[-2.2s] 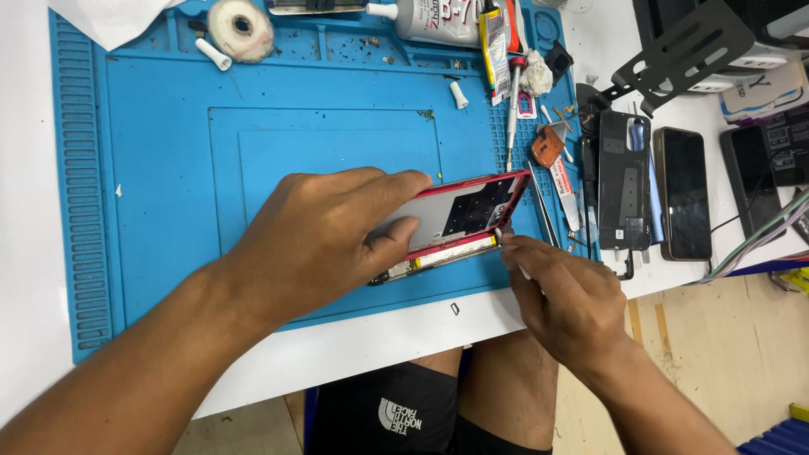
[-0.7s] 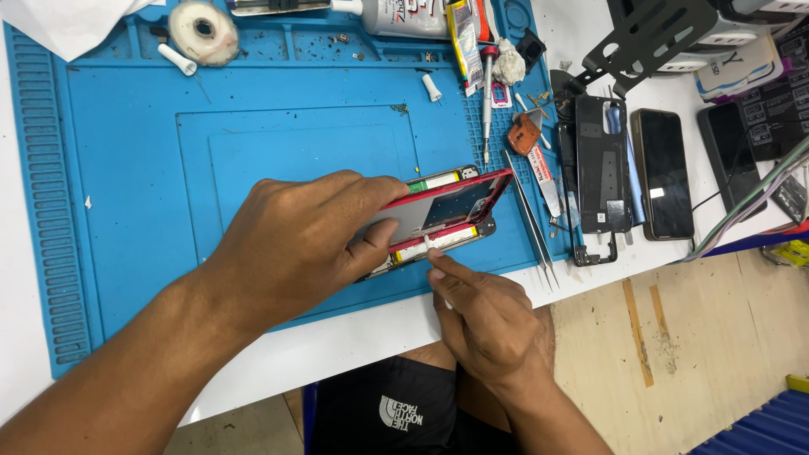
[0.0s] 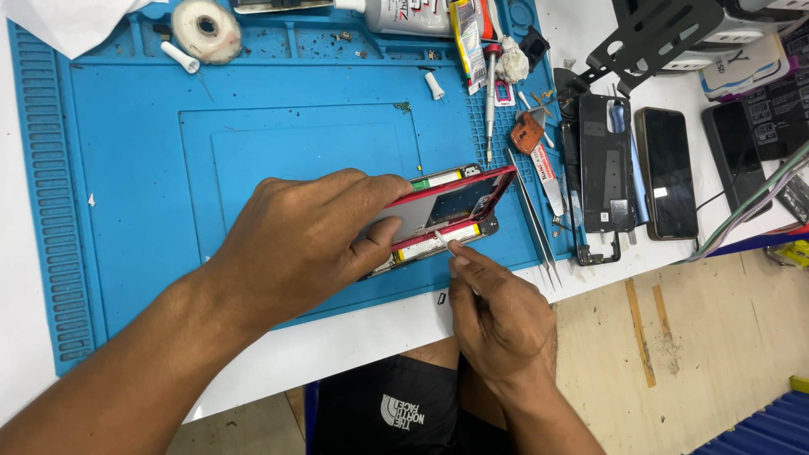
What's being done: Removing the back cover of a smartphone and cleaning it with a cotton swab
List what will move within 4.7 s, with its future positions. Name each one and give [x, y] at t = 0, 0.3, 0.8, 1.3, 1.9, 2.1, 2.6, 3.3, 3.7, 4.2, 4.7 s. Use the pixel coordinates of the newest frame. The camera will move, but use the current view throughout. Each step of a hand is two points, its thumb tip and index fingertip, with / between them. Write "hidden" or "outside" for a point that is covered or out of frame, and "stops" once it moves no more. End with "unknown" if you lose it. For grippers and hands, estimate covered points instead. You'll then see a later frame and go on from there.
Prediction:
cotton swab: [446, 245] [421, 253] [427, 252] [443, 251] [400, 266] [440, 252] [452, 251] [449, 249] [444, 258] [452, 262] [437, 277]
left hand: [388, 217]/[400, 193] [389, 215]/[401, 193] [391, 218]/[403, 194] [391, 215]/[406, 190] [387, 213]/[399, 192] [389, 214]/[400, 193] [390, 215]/[399, 191] [388, 216]/[402, 190] [378, 217]/[405, 184] [390, 231]/[414, 185] [393, 236]/[420, 194]
right hand: [456, 271]/[459, 264] [426, 281]/[426, 282] [435, 281]/[434, 282] [464, 274]/[456, 268] [414, 295]/[411, 289] [456, 275]/[449, 269] [462, 274]/[459, 268] [465, 269]/[465, 264] [455, 279]/[448, 254] [456, 273]/[449, 249] [434, 283]/[427, 254]

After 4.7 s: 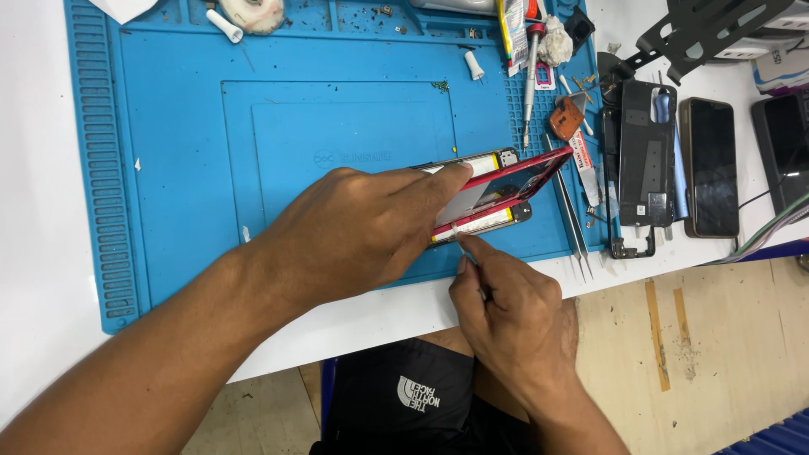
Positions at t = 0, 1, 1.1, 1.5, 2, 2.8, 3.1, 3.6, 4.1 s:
red phone back cover: [483, 196] [484, 194] [482, 192] [483, 194] [484, 194] [485, 195] [485, 196] [487, 195] [506, 146]
cotton swab: [470, 259] [485, 270] [471, 271] [421, 307] [449, 296] [457, 260] [433, 300] [471, 270] [509, 242]
left hand: [432, 214]/[464, 171] [433, 216]/[464, 167] [429, 213]/[460, 167] [419, 211]/[460, 168] [428, 216]/[462, 168] [433, 220]/[464, 169] [426, 213]/[462, 173] [426, 203]/[461, 171] [453, 204]/[437, 182]
right hand: [468, 265]/[461, 236] [481, 256]/[469, 232] [467, 262]/[457, 234] [413, 284]/[406, 263] [441, 271]/[427, 253] [461, 259]/[445, 236] [428, 278]/[416, 264] [431, 278]/[406, 262] [525, 261]/[504, 230]

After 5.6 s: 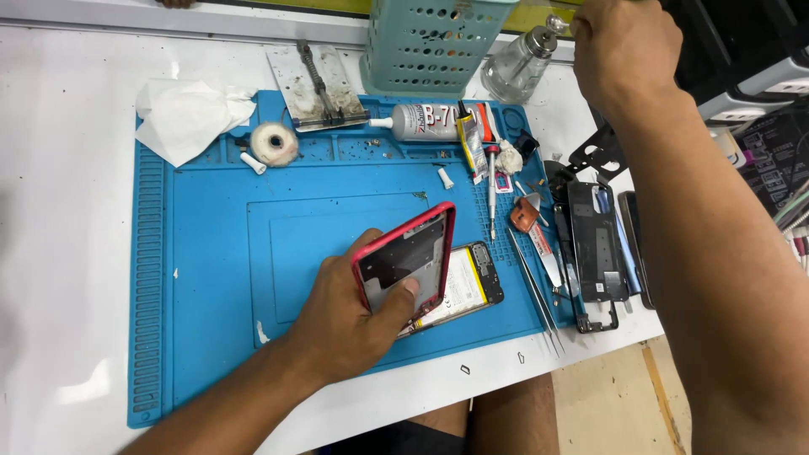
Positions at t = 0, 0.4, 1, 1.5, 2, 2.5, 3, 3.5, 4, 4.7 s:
red phone back cover: [404, 263] [411, 268] [410, 269] [403, 265] [390, 264] [397, 266] [395, 266] [402, 270] [398, 288] [402, 258]
cotton swab: [568, 28] [561, 34] [567, 32] [602, 110] [493, 322] [486, 339] [476, 338] [480, 340] [469, 331] [468, 319]
left hand: [418, 282]/[423, 263] [421, 286]/[425, 272] [420, 287]/[428, 256] [420, 283]/[418, 297] [414, 287]/[427, 250] [415, 292]/[420, 272] [407, 294]/[403, 298] [411, 298]/[397, 312] [400, 308]/[370, 335] [406, 280]/[391, 308]
right hand: [588, 19]/[588, 21] [582, 33]/[582, 50] [588, 30]/[587, 47] [613, 110]/[594, 111] [505, 346]/[498, 319] [494, 359]/[494, 337] [484, 356]/[483, 341] [489, 358]/[487, 341] [483, 350]/[475, 336] [484, 338]/[475, 314]

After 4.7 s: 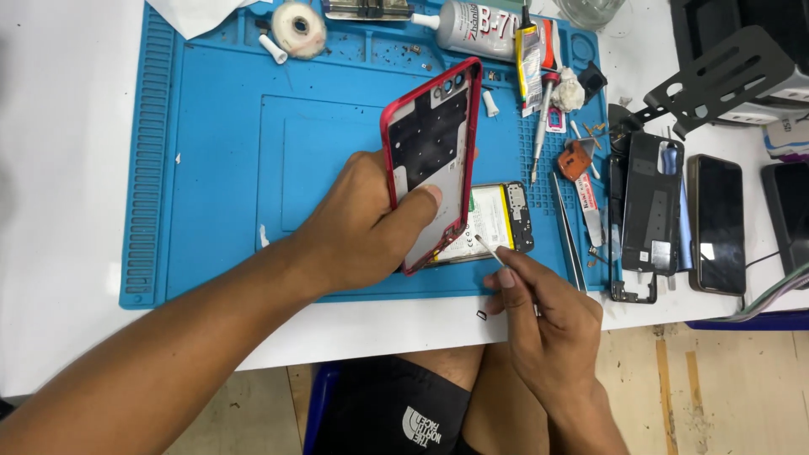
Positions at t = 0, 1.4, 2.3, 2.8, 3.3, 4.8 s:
red phone back cover: [431, 162] [446, 162] [429, 166] [439, 175] [445, 196] [424, 183]
left hand: [432, 191]/[409, 220] [423, 210]/[477, 166] [444, 220]/[476, 149] [449, 233]/[480, 153] [458, 256]/[491, 169] [460, 230]/[471, 192]
right hand: [509, 277]/[502, 251] [474, 264]/[462, 242] [482, 259]/[473, 267] [483, 269]/[491, 289] [471, 264]/[464, 300] [463, 287]/[457, 260]

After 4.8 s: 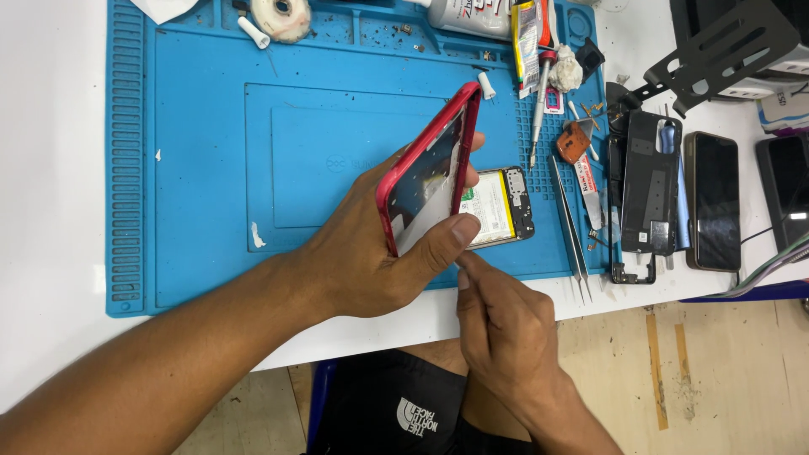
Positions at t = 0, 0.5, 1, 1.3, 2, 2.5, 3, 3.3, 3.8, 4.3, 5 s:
red phone back cover: [427, 177] [430, 175] [449, 195] [458, 204] [462, 208] [463, 209] [454, 197] [444, 187] [439, 185] [441, 184] [463, 218]
left hand: [469, 226]/[476, 184] [474, 224]/[482, 183] [473, 254]/[491, 156] [478, 262]/[495, 167] [475, 264]/[497, 172] [475, 266]/[500, 171] [469, 256]/[492, 162] [465, 243]/[480, 148] [465, 238]/[484, 155] [470, 236]/[486, 152] [465, 284]/[493, 175]
right hand: [467, 280]/[459, 252] [466, 280]/[457, 250] [468, 288]/[479, 321] [477, 288]/[487, 321] [481, 268]/[475, 245] [473, 271]/[464, 266] [469, 271]/[471, 289] [465, 287]/[458, 299] [469, 279]/[459, 289] [470, 279]/[457, 267] [460, 303]/[482, 337]

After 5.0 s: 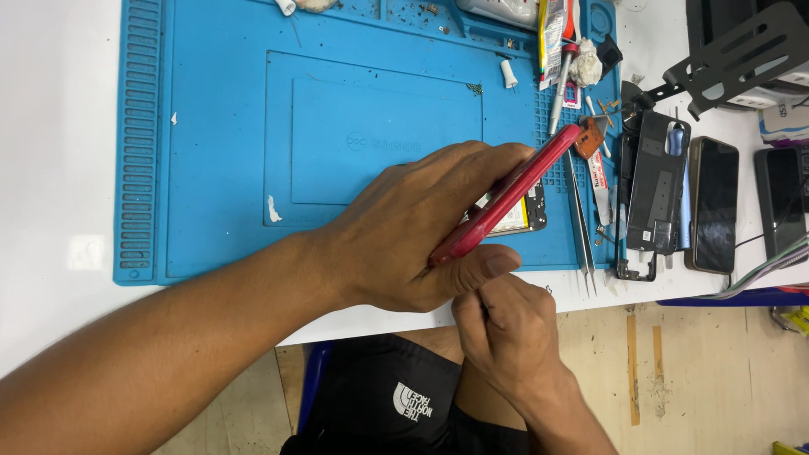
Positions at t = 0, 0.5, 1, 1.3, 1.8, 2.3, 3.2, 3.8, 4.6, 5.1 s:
red phone back cover: [504, 196] [521, 229] [508, 195] [502, 190] [511, 203] [522, 225] [519, 217] [520, 221] [478, 168] [468, 143]
left hand: [508, 261]/[534, 156] [508, 306]/[545, 173] [501, 277]/[537, 157] [497, 265]/[539, 141] [497, 282]/[538, 157] [515, 270]/[545, 168] [518, 274]/[541, 165] [508, 265]/[545, 167] [502, 242]/[532, 156] [495, 193]/[515, 120]
right hand: [474, 288]/[495, 322] [462, 288]/[473, 296] [498, 281]/[484, 296] [497, 265]/[467, 251] [474, 292]/[503, 325] [464, 281]/[486, 301] [465, 294]/[486, 335] [459, 286]/[500, 331] [522, 276]/[494, 264] [532, 274]/[509, 252]

